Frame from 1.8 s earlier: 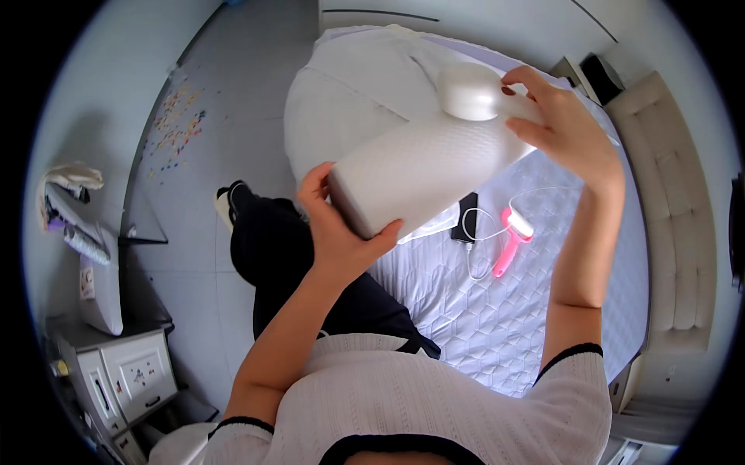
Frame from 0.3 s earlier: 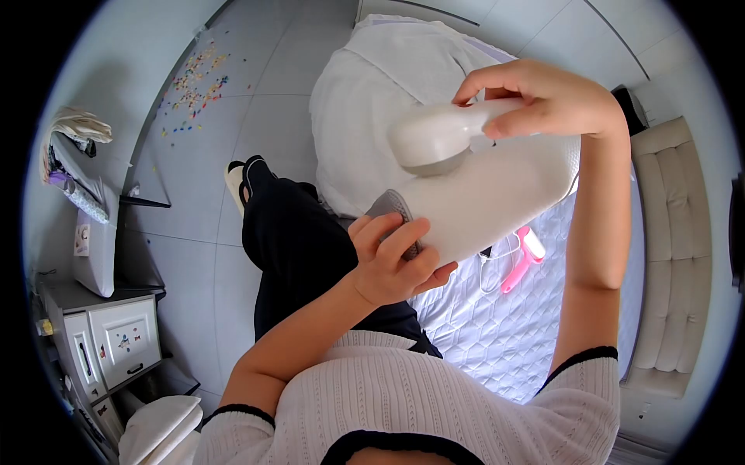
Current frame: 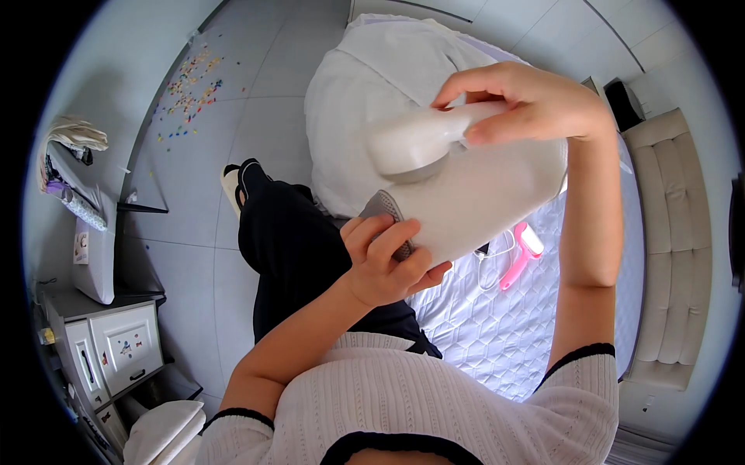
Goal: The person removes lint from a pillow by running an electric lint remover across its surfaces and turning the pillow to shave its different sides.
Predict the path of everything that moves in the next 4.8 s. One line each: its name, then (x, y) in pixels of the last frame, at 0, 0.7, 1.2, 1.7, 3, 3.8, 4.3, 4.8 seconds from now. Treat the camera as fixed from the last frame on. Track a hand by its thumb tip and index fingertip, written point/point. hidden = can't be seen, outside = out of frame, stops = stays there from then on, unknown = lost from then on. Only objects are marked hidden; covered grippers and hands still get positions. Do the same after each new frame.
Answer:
white textured foam pillow: (480, 200) (474, 201) (502, 197) (503, 211) (503, 195) (510, 193) (524, 173) (499, 180)
white electric lint remover: (426, 137) (481, 134) (566, 127) (472, 155) (585, 135) (591, 142) (511, 174) (587, 154)
left hand: (448, 262)/(426, 253) (440, 253)/(422, 225) (449, 261)/(428, 234) (449, 264)/(428, 241) (443, 248)/(421, 226) (439, 248)/(413, 222) (434, 241)/(398, 194) (433, 240)/(377, 158)
right hand: (486, 142)/(451, 117) (530, 156)/(507, 117) (591, 156)/(582, 127) (524, 176)/(498, 133) (600, 165)/(602, 141) (596, 174)/(603, 150) (530, 217)/(545, 173) (589, 193)/(601, 163)

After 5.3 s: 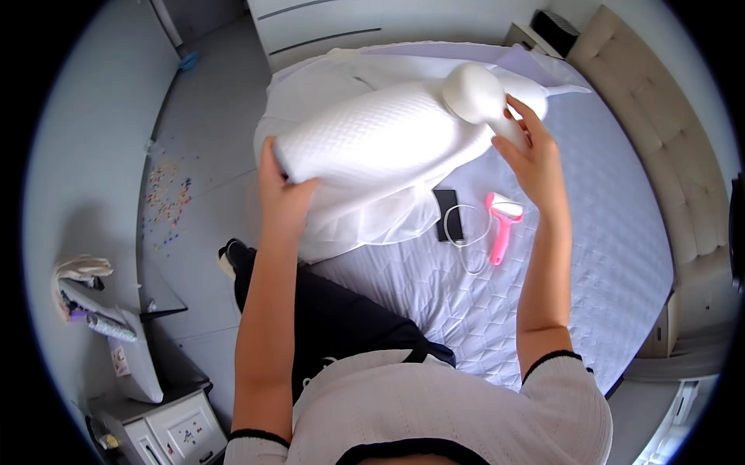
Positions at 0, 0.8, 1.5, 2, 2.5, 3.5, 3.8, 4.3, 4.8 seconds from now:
white textured foam pillow: (393, 128) (402, 196) (396, 223) (427, 209) (413, 219) (431, 219) (426, 216) (427, 204) (432, 205)
white electric lint remover: (483, 102) (506, 172) (384, 215) (372, 239) (544, 206) (567, 208) (532, 214) (528, 221) (540, 232)
left hand: (313, 179)/(287, 136) (283, 244)/(317, 219) (357, 257)/(422, 235) (400, 267)/(420, 245) (405, 275)/(419, 254) (398, 277)/(413, 259) (400, 270)/(414, 254) (392, 256)/(406, 247) (355, 225)/(370, 218)
right hand: (493, 141)/(502, 103) (497, 207)/(522, 177) (419, 244)/(400, 193) (418, 263)/(399, 215) (546, 233)/(559, 204) (570, 227)/(579, 209) (534, 238)/(546, 214) (519, 248)/(537, 228) (528, 254)/(545, 247)

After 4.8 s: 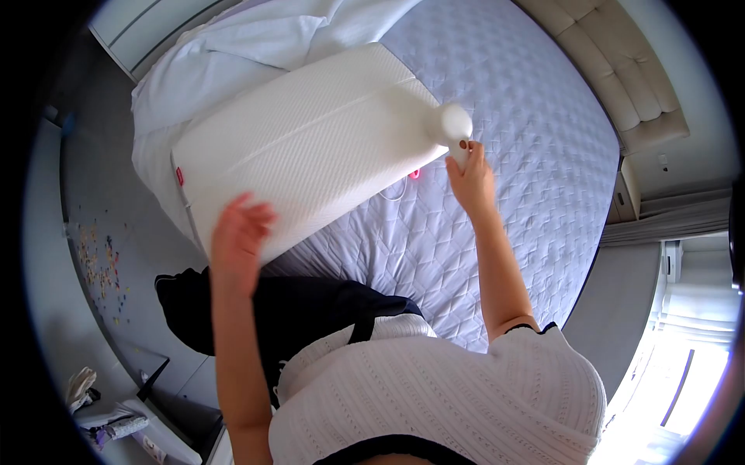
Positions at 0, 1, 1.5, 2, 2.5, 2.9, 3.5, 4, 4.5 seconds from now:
white electric lint remover: (454, 130) (469, 130) (435, 81) (463, 107) (441, 84) (333, 120) (433, 79) (407, 82) (406, 93)
left hand: (231, 213)/(248, 195) (190, 210)/(207, 206) (191, 215)/(203, 210) (193, 213)/(201, 204) (200, 212)/(204, 201) stops
right hand: (448, 159)/(467, 145) (466, 152)/(480, 147) (439, 94)/(447, 93) (470, 126)/(476, 120) (440, 100)/(451, 94) (348, 145)/(353, 121) (432, 98)/(445, 85) (413, 105)/(424, 89) (419, 114)/(427, 97)

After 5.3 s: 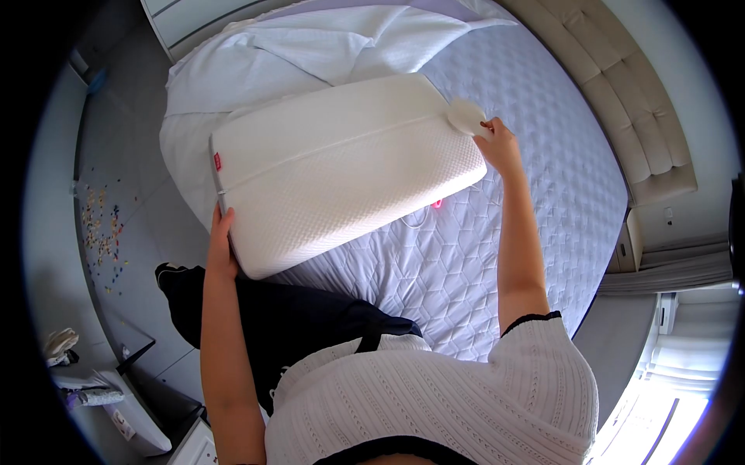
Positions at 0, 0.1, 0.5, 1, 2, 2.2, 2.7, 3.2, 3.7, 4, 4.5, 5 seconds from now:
white electric lint remover: (470, 119) (476, 127) (497, 166) (492, 162) (454, 116) (446, 118) (463, 124) (456, 136) (474, 145) (464, 153) (470, 161) (491, 169)
left hand: (232, 207)/(229, 196) (232, 207)/(230, 196) (231, 208)/(231, 197) (230, 207)/(231, 196) (230, 207)/(229, 196) (230, 207)/(229, 197) (230, 206)/(230, 197) (230, 207)/(230, 197) (230, 208)/(230, 196) (230, 209)/(230, 196) (230, 210)/(230, 198) (238, 213)/(242, 209)
right hand: (478, 137)/(485, 127) (483, 146)/(491, 135) (502, 188)/(510, 176) (496, 184)/(505, 172) (459, 135)/(468, 121) (454, 139)/(462, 123) (471, 146)/(478, 132) (472, 158)/(478, 141) (484, 168)/(489, 151) (481, 176)/(487, 160) (483, 187)/(489, 168) (497, 194)/(506, 176)

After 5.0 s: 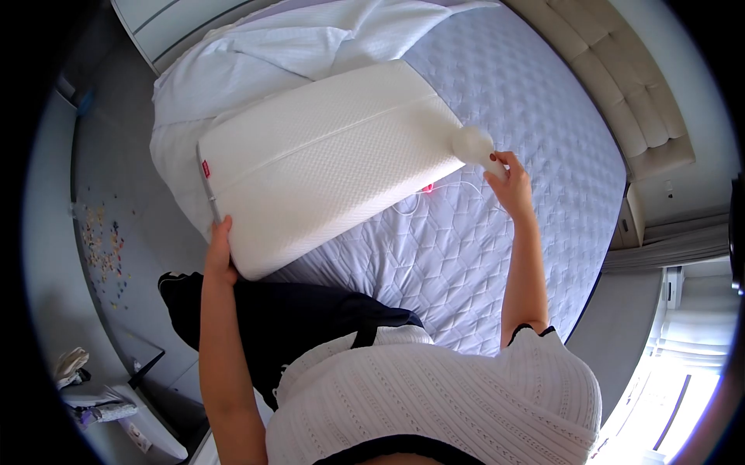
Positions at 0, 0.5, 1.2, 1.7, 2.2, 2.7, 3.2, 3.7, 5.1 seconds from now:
white textured foam pillow: (331, 160) (329, 156) (337, 156) (335, 155) (320, 151) (315, 150) (313, 151) (322, 153) (331, 155)
white electric lint remover: (478, 149) (464, 141) (480, 144) (477, 134) (426, 113) (444, 104) (425, 107) (404, 110) (438, 101)
left hand: (229, 215)/(234, 211) (215, 212)/(226, 200) (212, 215)/(229, 206) (214, 210)/(232, 202) (215, 212)/(240, 204) (209, 205)/(234, 198) (202, 209)/(228, 200) (205, 208)/(231, 198) (215, 209)/(226, 197)
right hand: (487, 174)/(494, 155) (473, 167)/(479, 147) (484, 168)/(495, 154) (479, 158)/(488, 144) (439, 137)/(447, 116) (449, 127)/(456, 109) (437, 130)/(443, 111) (420, 135)/(423, 112) (443, 119)/(450, 104)

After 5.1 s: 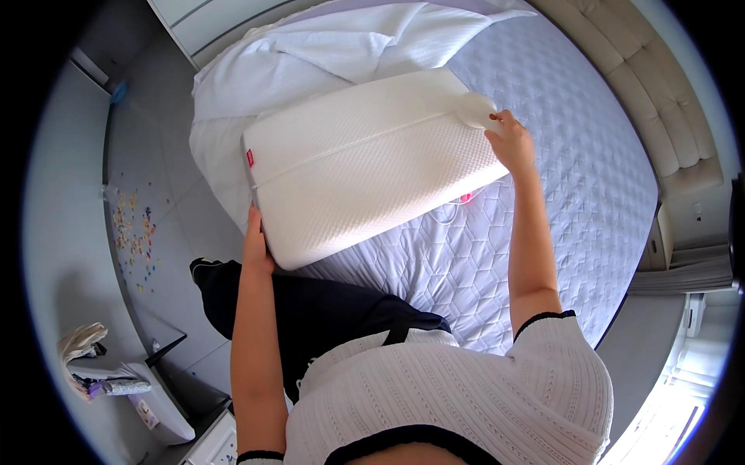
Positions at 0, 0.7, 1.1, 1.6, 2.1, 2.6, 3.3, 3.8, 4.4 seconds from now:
white electric lint remover: (481, 114) (423, 134) (488, 116) (417, 129) (487, 117) (458, 137) (421, 158) (503, 146) (449, 155)
right hand: (485, 132)/(492, 117) (440, 155)/(444, 136) (491, 136)/(500, 122) (431, 152)/(435, 131) (490, 138)/(498, 122) (470, 160)/(476, 141) (445, 181)/(442, 158) (508, 172)/(516, 156) (467, 182)/(469, 163)

